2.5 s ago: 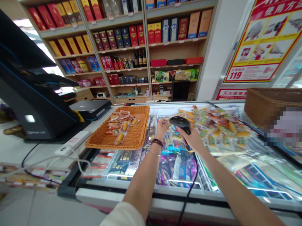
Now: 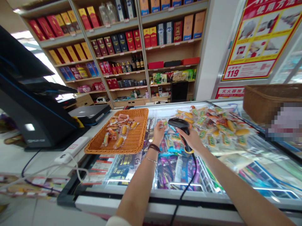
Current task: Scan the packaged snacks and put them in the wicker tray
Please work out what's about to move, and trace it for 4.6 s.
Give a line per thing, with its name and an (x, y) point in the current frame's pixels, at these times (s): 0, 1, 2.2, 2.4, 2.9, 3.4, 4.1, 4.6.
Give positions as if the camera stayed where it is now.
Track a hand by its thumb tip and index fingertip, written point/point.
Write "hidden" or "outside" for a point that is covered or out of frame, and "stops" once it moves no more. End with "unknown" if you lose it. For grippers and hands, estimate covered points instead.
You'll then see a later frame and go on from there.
black handheld barcode scanner: (181, 125) (180, 125) (166, 118) (184, 116) (196, 122) (187, 125) stops
small clear-wrapped snack: (163, 124) (163, 124) (122, 119) hidden hidden hidden hidden hidden
small red wrapped snack: hidden hidden hidden hidden (175, 121) (165, 123) stops
left hand: (167, 126)/(163, 122) (167, 126)/(163, 121) (128, 121)/(125, 114) (157, 120)/(159, 115) (175, 126)/(176, 123) (170, 121)/(166, 117) (173, 123)/(168, 117) (173, 123)/(168, 117)
right hand: (176, 129)/(181, 137) (175, 129)/(182, 138) (160, 118)/(164, 122) (179, 116)/(181, 120) (191, 120)/(193, 125) (182, 125)/(185, 131) (178, 128)/(184, 136) (179, 128)/(185, 137)

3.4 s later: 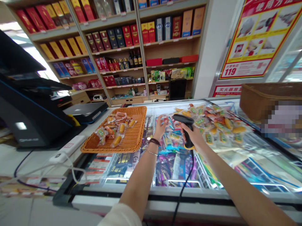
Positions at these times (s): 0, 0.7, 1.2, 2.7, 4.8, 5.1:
black handheld barcode scanner: (185, 123) (183, 123) (183, 123) (182, 124) (154, 110) (175, 111)
small red wrapped snack: (164, 121) (165, 120) (165, 119) (165, 120) (124, 117) hidden
left hand: (168, 119)/(165, 115) (171, 121)/(167, 115) (171, 121)/(167, 115) (171, 122)/(165, 116) (128, 111)/(125, 112) (149, 113)/(148, 108)
right hand: (180, 123)/(183, 129) (177, 125)/(183, 134) (177, 125)/(183, 134) (177, 126)/(182, 135) (148, 110)/(153, 114) (169, 110)/(170, 113)

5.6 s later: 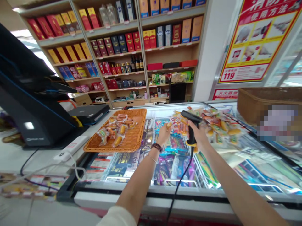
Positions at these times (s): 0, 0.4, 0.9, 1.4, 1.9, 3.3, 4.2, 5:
black handheld barcode scanner: (192, 122) (183, 125) (179, 126) (178, 126) (177, 127) (169, 113) (193, 121) (184, 124)
small yellow wrapped snack: (169, 126) (164, 125) (163, 124) (162, 124) (162, 123) hidden hidden hidden
left hand: (175, 126)/(171, 128) (164, 120)/(165, 124) (168, 125)/(163, 120) (167, 124)/(161, 121) (167, 125)/(161, 120) (138, 113)/(134, 109) unknown
right hand: (187, 120)/(189, 127) (177, 126)/(182, 133) (174, 128)/(179, 137) (173, 130)/(178, 139) (172, 130)/(178, 140) (164, 112)/(166, 115) (188, 121)/(190, 128) (179, 126)/(183, 134)

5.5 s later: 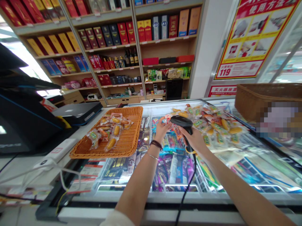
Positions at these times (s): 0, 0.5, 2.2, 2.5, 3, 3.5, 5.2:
black handheld barcode scanner: (184, 124) (183, 124) (163, 116) (176, 114) (199, 120) (188, 124) (170, 112)
small red and clear wrapped snack: (166, 121) (166, 120) (121, 116) hidden hidden hidden hidden
small orange wrapped snack: hidden hidden hidden hidden (175, 128) (169, 124) (152, 116)
left hand: (174, 122)/(167, 118) (174, 122)/(166, 116) (126, 114)/(122, 110) (140, 110)/(139, 106) (182, 132)/(175, 124) (174, 123)/(173, 122) (152, 112)/(151, 113)
right hand: (178, 127)/(183, 135) (178, 127)/(183, 135) (159, 116)/(161, 121) (171, 114)/(172, 117) (194, 118)/(196, 122) (182, 123)/(185, 133) (164, 111)/(167, 115)

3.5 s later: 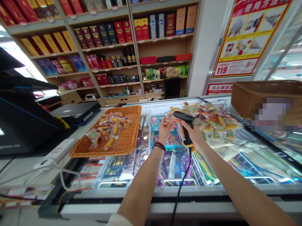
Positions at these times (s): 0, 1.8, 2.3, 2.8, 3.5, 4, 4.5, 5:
black handheld barcode scanner: (185, 121) (168, 110) (151, 111) (200, 115) (193, 118) (185, 120) (182, 123) (182, 123)
small orange wrapped snack: (168, 122) (150, 115) hidden hidden hidden hidden hidden hidden
small pale orange wrapped snack: hidden hidden hidden (178, 120) (162, 121) stops
left hand: (173, 120)/(171, 120) (151, 111)/(150, 112) (127, 108)/(126, 103) (182, 120)/(179, 115) (160, 117)/(163, 118) (165, 119)/(162, 116) stops
right hand: (180, 121)/(183, 130) (162, 109)/(165, 113) (145, 111)/(149, 115) (194, 113)/(197, 119) (187, 118)/(190, 126) (180, 122)/(184, 130) (177, 126)/(182, 134) (177, 126)/(183, 134)

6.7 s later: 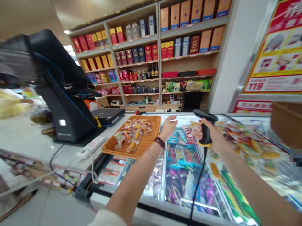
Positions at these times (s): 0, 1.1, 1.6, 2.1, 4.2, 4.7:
black handheld barcode scanner: hidden (206, 138) (201, 138) (198, 140) (227, 132) (220, 137)
small orange and clear wrapped snack: hidden (183, 140) (180, 135) (179, 136) hidden hidden
left hand: (179, 121)/(177, 118) (184, 142)/(184, 140) (185, 135)/(180, 132) (184, 135)/(179, 131) (197, 131)/(194, 127) (201, 143)/(202, 141)

